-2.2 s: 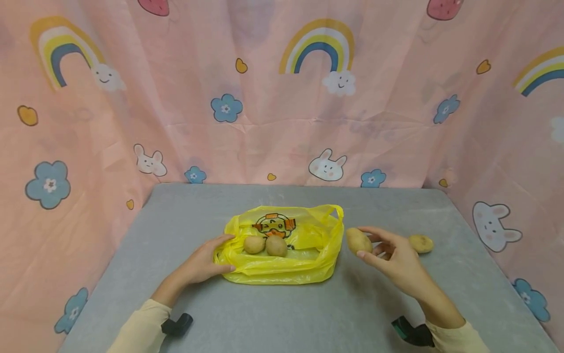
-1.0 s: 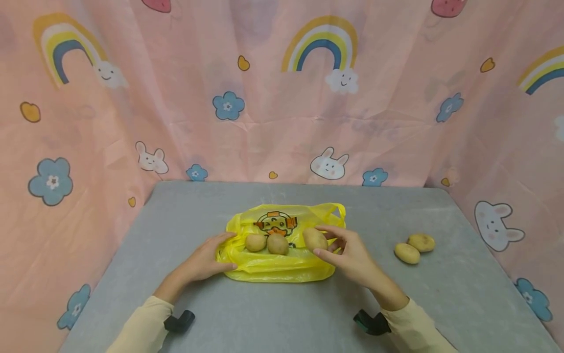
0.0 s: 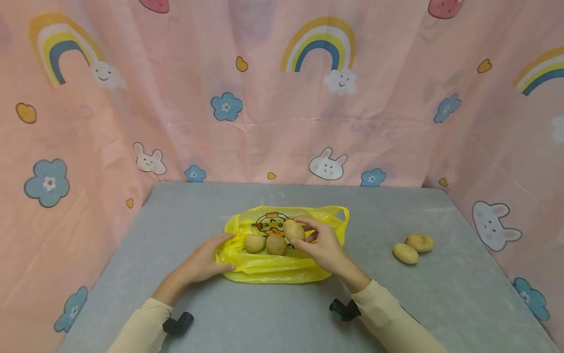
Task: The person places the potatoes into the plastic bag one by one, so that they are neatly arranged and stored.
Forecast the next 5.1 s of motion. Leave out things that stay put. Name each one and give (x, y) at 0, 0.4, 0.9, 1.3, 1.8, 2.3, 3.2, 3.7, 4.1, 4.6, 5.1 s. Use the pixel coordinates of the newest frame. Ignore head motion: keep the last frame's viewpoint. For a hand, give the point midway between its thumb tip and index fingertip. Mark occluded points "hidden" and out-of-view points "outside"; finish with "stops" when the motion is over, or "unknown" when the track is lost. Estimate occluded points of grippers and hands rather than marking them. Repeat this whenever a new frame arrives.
small yellow-brown potato: (293, 231) (295, 233) (295, 238) (295, 241) (296, 243) (297, 246) stops
right hand: (300, 230) (301, 230) (301, 235) (301, 238) (301, 240) (302, 242) (310, 234) (323, 232) (342, 229) (362, 228) (384, 230)

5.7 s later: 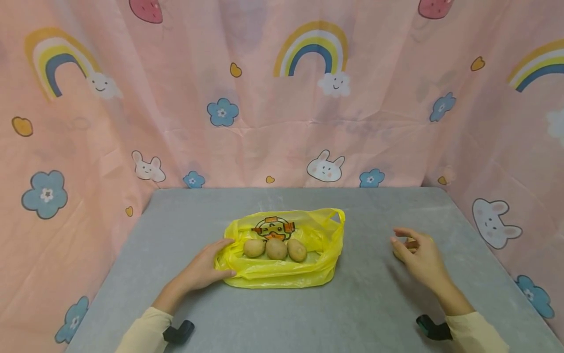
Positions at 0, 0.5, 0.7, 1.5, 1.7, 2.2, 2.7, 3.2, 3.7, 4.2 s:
smooth pale oval potato: (406, 253) (406, 253) (406, 253) (406, 253) (406, 253) (405, 253) (406, 253) (406, 252) (401, 250) (389, 250)
right hand: (398, 233) (411, 235) (416, 235) (417, 245) (415, 249) (411, 251) (414, 251) (414, 250) (408, 248) (398, 247)

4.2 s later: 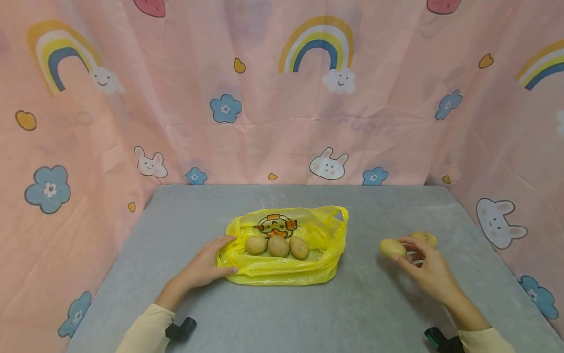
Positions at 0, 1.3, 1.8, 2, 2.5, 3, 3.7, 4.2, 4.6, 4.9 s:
smooth pale oval potato: (393, 249) (360, 252) (337, 246) (326, 243) (301, 233) (293, 229) (288, 229) stops
right hand: (401, 246) (368, 250) (345, 244) (334, 241) (310, 233) (301, 226) (297, 225) stops

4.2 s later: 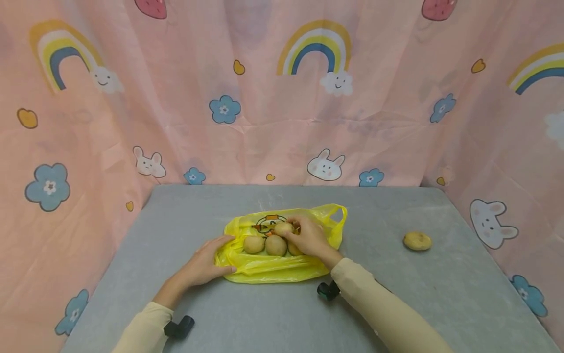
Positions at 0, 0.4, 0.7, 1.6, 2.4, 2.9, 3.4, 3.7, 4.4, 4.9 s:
right hand: (291, 226) (292, 227) (294, 225) (299, 223) (328, 215) (345, 213) (360, 216) (370, 217) (396, 218) (414, 220)

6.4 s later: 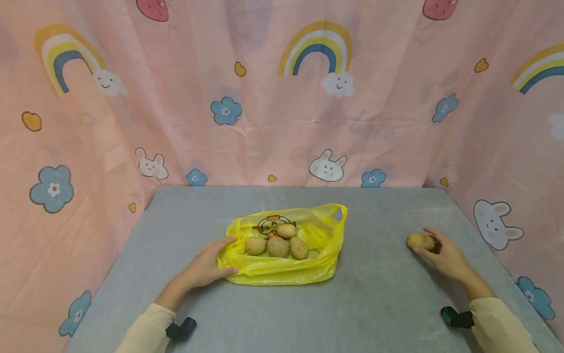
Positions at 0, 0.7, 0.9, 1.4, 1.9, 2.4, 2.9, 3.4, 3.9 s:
potato with dark spots: (421, 242) (421, 242) (420, 243) (418, 241) (412, 236) (403, 235) (393, 233) (382, 235) (369, 241)
right hand: (424, 237) (424, 241) (425, 242) (423, 240) (418, 236) (410, 235) (400, 233) (389, 235) (375, 242)

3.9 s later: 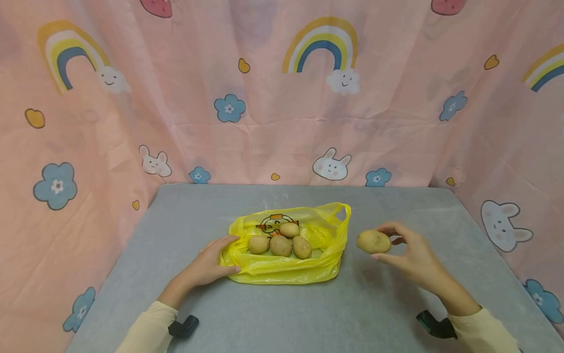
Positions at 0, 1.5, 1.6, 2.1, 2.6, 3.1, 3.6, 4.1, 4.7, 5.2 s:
potato with dark spots: (374, 242) (324, 256) (320, 253) (306, 247) (299, 239) (290, 233) (283, 229) (280, 228) (275, 227) (274, 228)
right hand: (380, 243) (331, 256) (327, 254) (314, 246) (305, 239) (297, 232) (290, 228) (288, 226) (281, 226) (280, 224)

